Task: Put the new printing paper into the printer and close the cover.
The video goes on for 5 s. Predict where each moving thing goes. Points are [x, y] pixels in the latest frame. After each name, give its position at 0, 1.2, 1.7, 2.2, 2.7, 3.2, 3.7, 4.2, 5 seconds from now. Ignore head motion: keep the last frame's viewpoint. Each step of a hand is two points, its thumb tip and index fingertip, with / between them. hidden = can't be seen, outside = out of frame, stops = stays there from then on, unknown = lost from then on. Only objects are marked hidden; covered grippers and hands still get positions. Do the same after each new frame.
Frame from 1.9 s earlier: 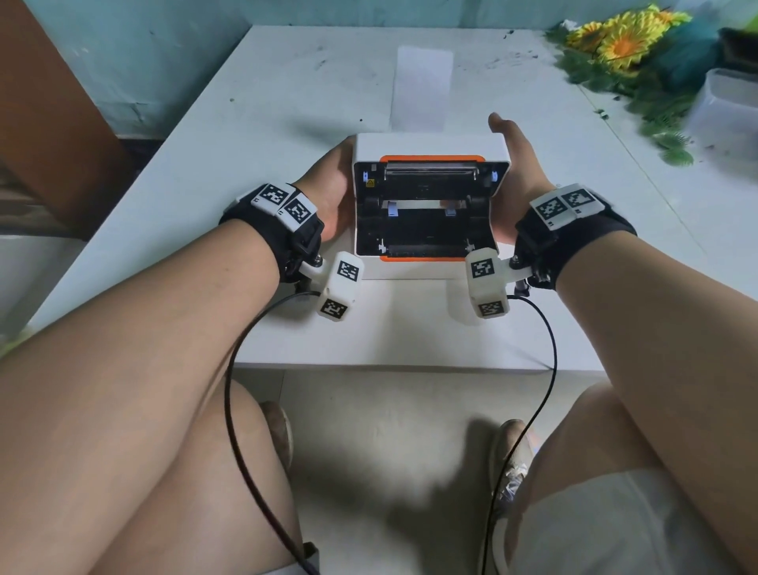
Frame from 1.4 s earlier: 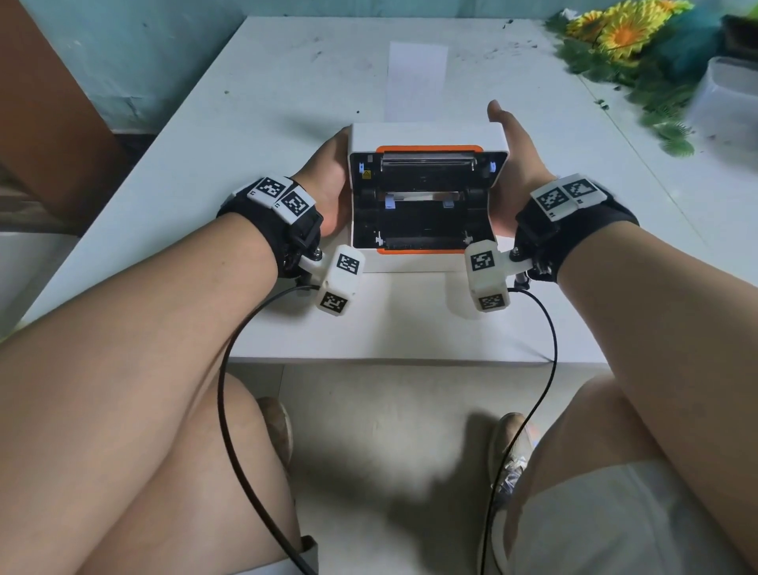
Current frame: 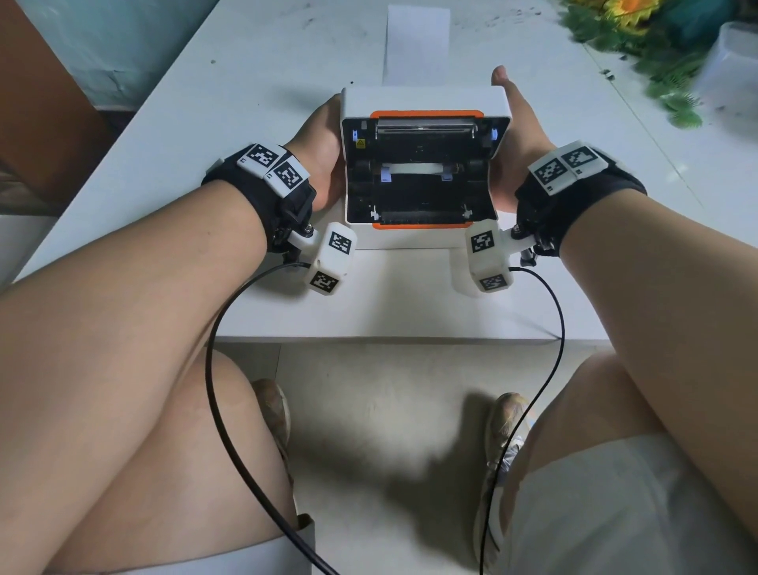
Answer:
white printing paper strip: [417, 52] [417, 65] [420, 71] [419, 58] [416, 41] [422, 50] [417, 35] [421, 197] [424, 214]
left hand: [364, 98]/[396, 121] [369, 110]/[395, 133] [365, 118]/[393, 139] [378, 88]/[397, 117] [390, 89]/[397, 121] [394, 94]/[397, 123] [395, 91]/[399, 115] [393, 92]/[398, 123] [393, 90]/[398, 123]
right hand: [493, 71]/[437, 130] [494, 80]/[440, 128] [488, 85]/[446, 130] [510, 53]/[433, 137] [470, 87]/[444, 130] stops

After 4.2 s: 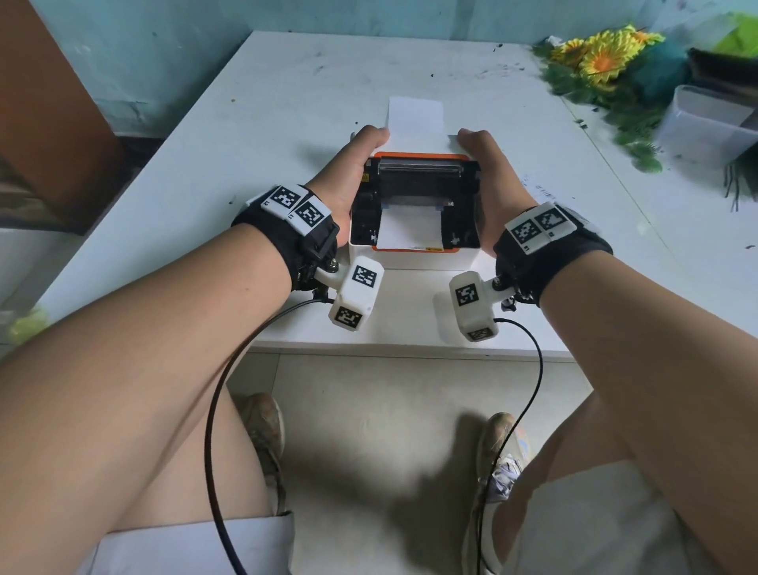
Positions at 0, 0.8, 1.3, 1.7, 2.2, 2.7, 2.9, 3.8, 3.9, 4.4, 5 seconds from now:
white label printer with orange trim: [416, 206] [416, 206] [415, 208] [417, 209] [415, 211] [416, 222] [416, 224] [413, 212] [413, 214] [411, 215] [405, 207]
white printing paper strip: [412, 223] [414, 236] [418, 245] [417, 245] [411, 260] [411, 260] [411, 260] [414, 259] [413, 262] [411, 272] [408, 259]
left hand: [392, 138]/[396, 162] [392, 136]/[396, 163] [390, 138]/[392, 160] [387, 137]/[395, 162] [392, 155]/[384, 167] [383, 216]/[384, 180] [376, 241]/[382, 186] [395, 245]/[381, 239] [397, 251]/[382, 240] [407, 259]/[377, 245] [396, 249]/[373, 236]
right hand: [453, 136]/[439, 174] [456, 138]/[440, 170] [456, 135]/[438, 173] [457, 137]/[434, 168] [464, 152]/[452, 162] [460, 194]/[449, 180] [465, 225]/[452, 185] [428, 213]/[447, 174] [424, 213]/[449, 175] [441, 188]/[446, 177] [444, 173]/[454, 163]

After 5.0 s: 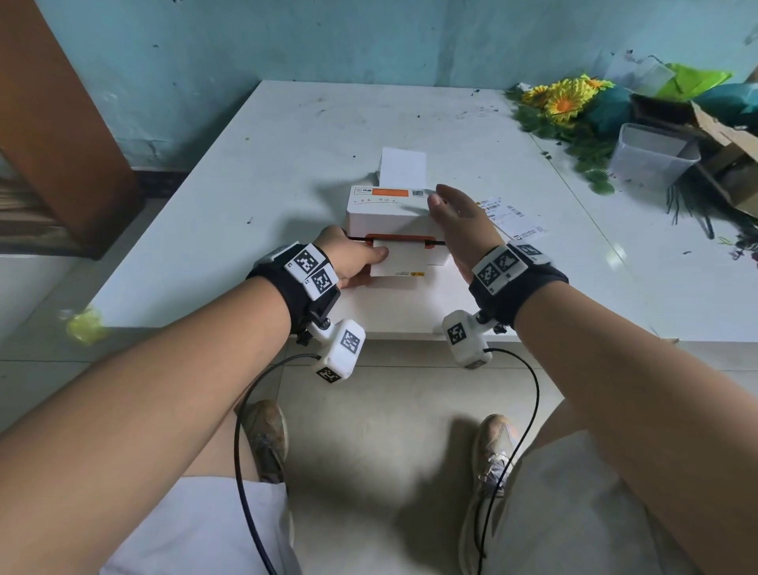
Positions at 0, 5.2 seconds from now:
left hand: [390, 256]/[370, 248] [358, 186]/[364, 203]
right hand: [427, 194]/[436, 187] [441, 187]/[439, 190]

